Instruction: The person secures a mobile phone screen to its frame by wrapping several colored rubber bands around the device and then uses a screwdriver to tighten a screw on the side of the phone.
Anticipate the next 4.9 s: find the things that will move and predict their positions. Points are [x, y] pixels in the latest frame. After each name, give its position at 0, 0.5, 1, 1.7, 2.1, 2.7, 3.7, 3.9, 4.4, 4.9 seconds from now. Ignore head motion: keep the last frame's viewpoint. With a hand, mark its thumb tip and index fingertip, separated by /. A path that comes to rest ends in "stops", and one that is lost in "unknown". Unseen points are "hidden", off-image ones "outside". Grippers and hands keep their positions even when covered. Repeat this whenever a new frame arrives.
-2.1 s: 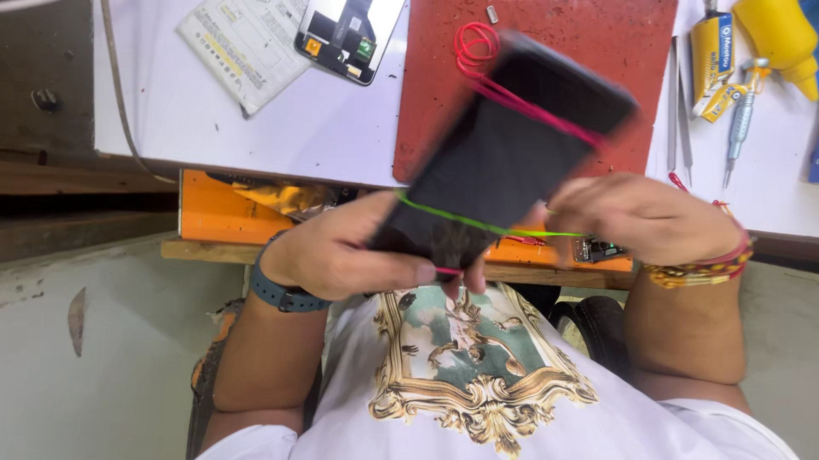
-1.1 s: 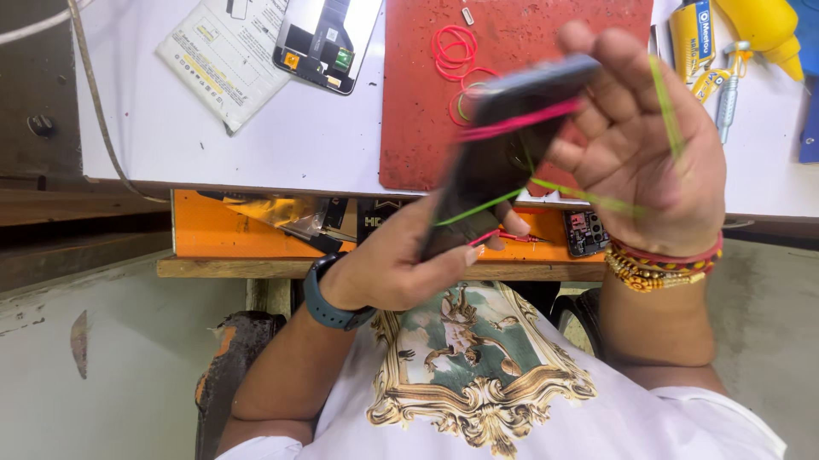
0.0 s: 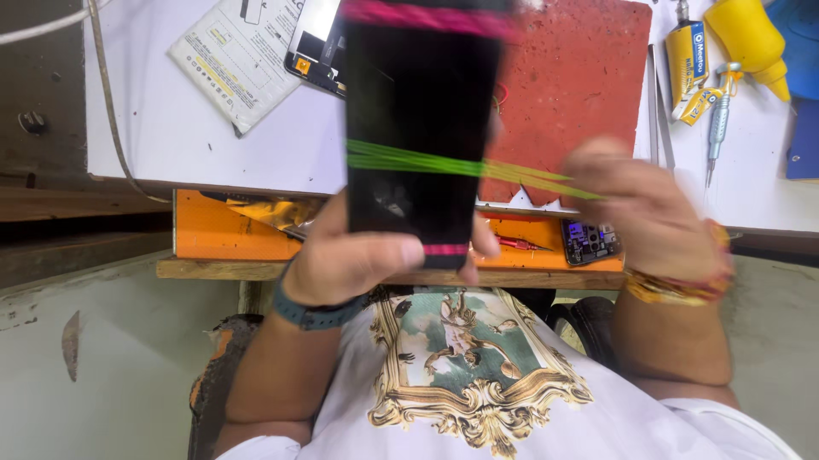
smartphone with black screen and white back: [420, 128] [478, 125] [554, 175] [528, 262] [514, 262] [515, 185] [508, 167] [507, 170] [515, 169] [520, 165]
green rubber band: [461, 167] [545, 166] [552, 217] [520, 253] [519, 224] [517, 178] hidden hidden [541, 170] [538, 164]
left hand: [416, 256]/[469, 203] [486, 259]/[536, 211] [492, 273]/[546, 233] [520, 315]/[497, 285] [503, 285]/[502, 268] [492, 202]/[489, 176] [491, 175]/[499, 159] stops
right hand: [615, 204]/[602, 217] outside/[817, 146] [632, 249]/[616, 68] [546, 283]/[522, 246] [522, 284]/[510, 241] [534, 190]/[545, 178] [515, 170]/[522, 156] [515, 170]/[522, 156] [530, 176]/[533, 156] [562, 163]/[554, 155]

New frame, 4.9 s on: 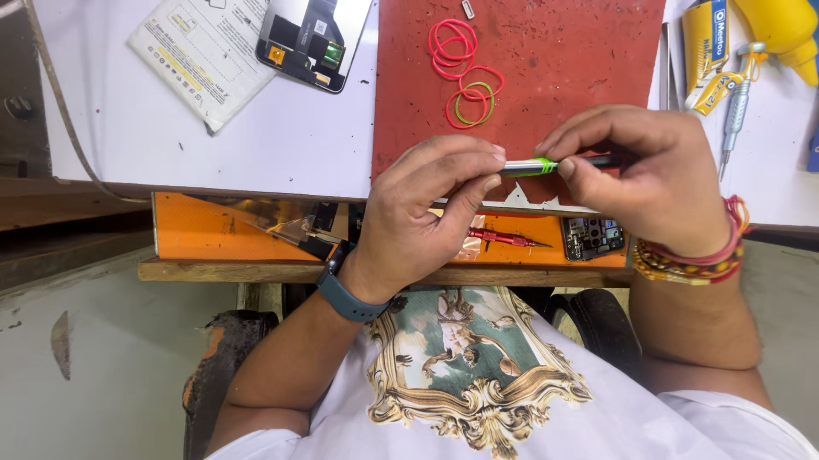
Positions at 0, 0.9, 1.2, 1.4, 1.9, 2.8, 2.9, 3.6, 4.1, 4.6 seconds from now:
smartphone with black screen and white back: [525, 167] [519, 189] [499, 212] [457, 178] [432, 198] [485, 221] [485, 236] [498, 216] [509, 301] [372, 152]
green rubber band: [544, 166] [522, 186] [468, 200] [431, 210] [424, 224] [465, 262] [455, 277] [462, 241] [490, 305] [373, 175]
pink rubber band: [481, 82] [481, 82] [481, 82] hidden hidden hidden hidden [596, 193] [516, 238] [502, 160]
left hand: [491, 182]/[497, 161] [485, 223]/[489, 195] [464, 220]/[481, 188] [442, 220]/[444, 196] [412, 206]/[439, 185] [457, 252]/[479, 217] [449, 266]/[477, 225] [483, 256]/[486, 217] [504, 323]/[501, 295] [357, 152]/[359, 99]
right hand: [569, 165]/[561, 155] [559, 203]/[554, 165] [539, 232]/[545, 174] [552, 102]/[547, 64] [512, 115]/[505, 98] [526, 211]/[495, 197] [576, 223]/[546, 233] [562, 291]/[566, 129] [508, 193]/[479, 172] [785, 252]/[734, 196]

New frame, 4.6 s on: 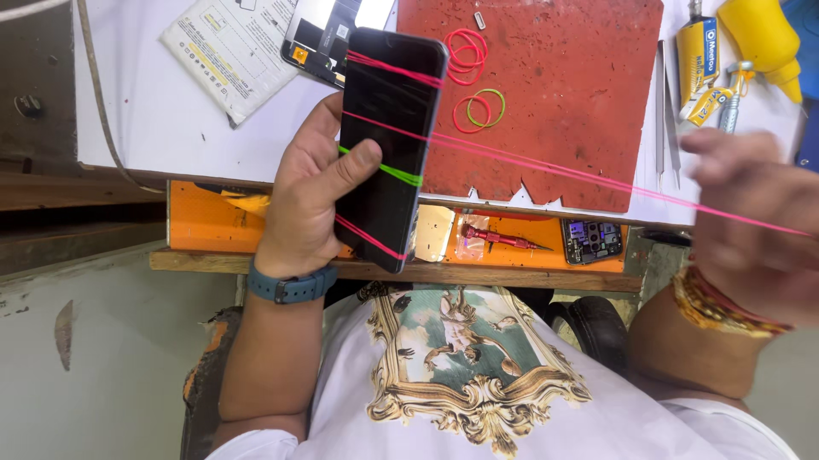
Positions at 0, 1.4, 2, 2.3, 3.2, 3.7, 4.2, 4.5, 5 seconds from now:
smartphone with black screen and white back: [388, 147] [467, 210] [458, 141] [480, 145] [490, 244] [495, 235] [437, 187] [390, 192] [425, 195]
green rubber band: [388, 169] [416, 226] [458, 179] [469, 185] [472, 252] [462, 236] [449, 217] [407, 207] [447, 216]
pink rubber band: [512, 156] [464, 216] [515, 149] [549, 153] [507, 241] [507, 230] [438, 182] [386, 168] [424, 181]
green rubber band: [485, 107] [485, 107] [485, 107] [485, 107] [485, 107] [485, 107] [485, 107] [485, 107] [487, 131]
left hand: [375, 145]/[376, 98] [451, 244]/[438, 178] [440, 156]/[430, 102] [472, 178]/[448, 125] [484, 269]/[471, 246] [483, 243]/[508, 214] [437, 208]/[430, 165] [387, 175]/[393, 150] [439, 192]/[442, 161]
right hand: [781, 242]/[731, 189] [538, 177]/[519, 179] outside/[784, 199] [739, 162]/[637, 59] [533, 262]/[518, 231] [547, 246]/[558, 208] [575, 159]/[587, 127] [499, 129]/[505, 111] [508, 138]/[510, 135]

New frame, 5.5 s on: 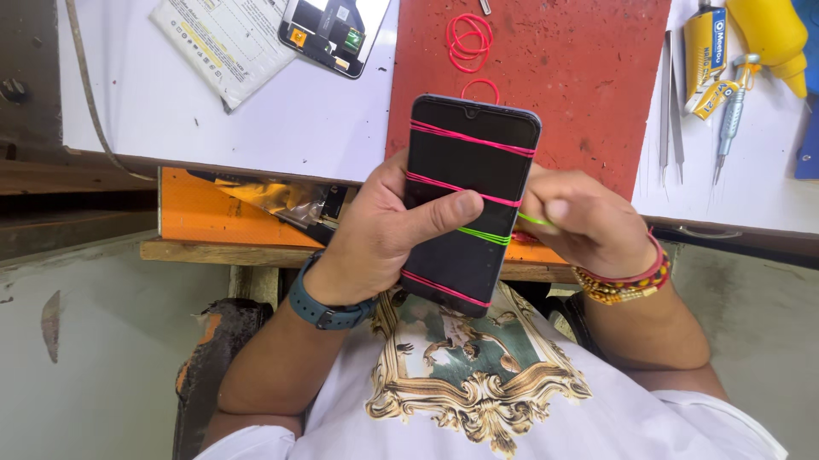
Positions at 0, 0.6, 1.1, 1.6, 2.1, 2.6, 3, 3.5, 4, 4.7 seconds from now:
smartphone with black screen and white back: [463, 202] [426, 145] [503, 210] [373, 113] [292, 39] [382, 59] [546, 197] [549, 211] [511, 214] [497, 224]
green rubber band: [473, 234] [451, 174] [522, 240] [419, 142] [270, 23] [426, 60] [486, 232] [498, 237] [510, 243] [481, 242]
pink rubber band: [463, 190] [426, 136] [501, 213] [359, 110] outside [352, 38] [537, 213] [528, 232] [497, 227] [474, 275]
green rubber band: [535, 220] [592, 183] [588, 190] [396, 143] [419, 107] [495, 130] [622, 191] [625, 208] [554, 224] [491, 208]
left hand: [471, 202]/[482, 169] [441, 149]/[452, 115] [516, 232]/[523, 199] [395, 123]/[406, 93] outside [381, 64]/[400, 23] [558, 238]/[567, 192] [553, 249]/[555, 209] [520, 234]/[530, 201] [462, 271]/[485, 249]
right hand: [557, 199]/[556, 217] [554, 218]/[567, 124] [548, 206]/[561, 77] [538, 249]/[475, 211] [736, 303]/[719, 310] [663, 192]/[553, 83] [599, 231]/[578, 131] [584, 230]/[564, 180] [542, 259]/[549, 214] [552, 117]/[538, 101]

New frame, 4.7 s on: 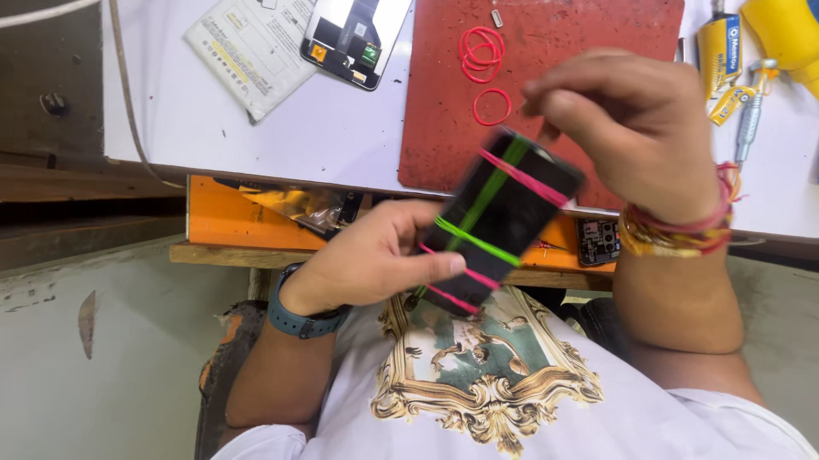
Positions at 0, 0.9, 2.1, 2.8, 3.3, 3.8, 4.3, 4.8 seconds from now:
smartphone with black screen and white back: [493, 224] [458, 207] [415, 139] [544, 234] [334, 67] [347, 54] [507, 149] [535, 192]
green rubber band: [477, 241] [447, 238] [441, 178] [522, 263] [348, 28] outside [490, 190] [499, 221]
pink rubber band: [471, 273] [464, 279] [473, 208] [536, 287] [369, 102] [372, 62] hidden hidden
green rubber band: [480, 204] [424, 188] [382, 155] [516, 219] [310, 95] [343, 91] [478, 143] [512, 195]
pink rubber band: [491, 106] hidden [703, 235] [610, 162] [424, 148] [454, 91] [542, 154] [582, 183]
left hand: [459, 270]/[482, 249] [463, 261]/[473, 218] [450, 190]/[453, 150] [534, 277]/[551, 236] [336, 53]/[347, 26] [317, 27]/[338, 3] [523, 194]/[519, 161] [531, 235]/[530, 190]
right hand: [543, 119]/[529, 104] [516, 208]/[520, 207] [586, 255]/[615, 186] [601, 133]/[585, 89] [569, 310]/[563, 315] [785, 240]/[686, 169] [525, 221]/[508, 148] [549, 200]/[549, 162]

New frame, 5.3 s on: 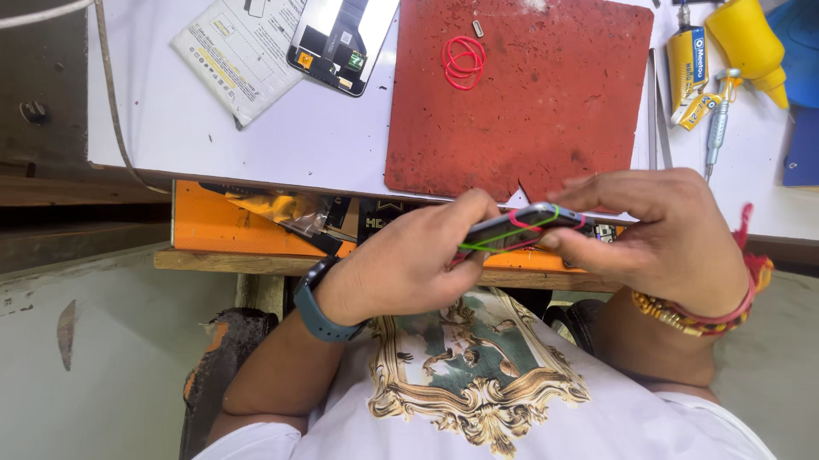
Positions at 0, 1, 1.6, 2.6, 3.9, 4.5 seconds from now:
smartphone with black screen and white back: [518, 230] [504, 167] [494, 145] [484, 154] [491, 200] [499, 206]
green rubber band: [499, 209] [510, 166] [492, 148] [484, 155] [484, 199] [494, 205]
pink rubber band: hidden [475, 173] [461, 151] [452, 161] [465, 227] [469, 224]
green rubber band: [502, 239] [491, 163] [515, 144] [503, 155] [513, 204] [520, 216]
pink rubber band: [550, 222] [536, 156] [511, 157] [507, 159] [500, 173] [512, 182]
large red-handled screwdriver: hidden hidden hidden [484, 235] [510, 261] [601, 319]
left hand: [478, 258]/[488, 224] [445, 191]/[452, 157] [450, 175]/[449, 148] [443, 183]/[444, 152] [450, 243]/[461, 214] [421, 241]/[477, 215]
right hand: [556, 240]/[559, 197] [650, 126]/[661, 103] [722, 139]/[729, 131] [509, 276]/[508, 254] [514, 288]/[520, 242] [629, 325]/[575, 287]

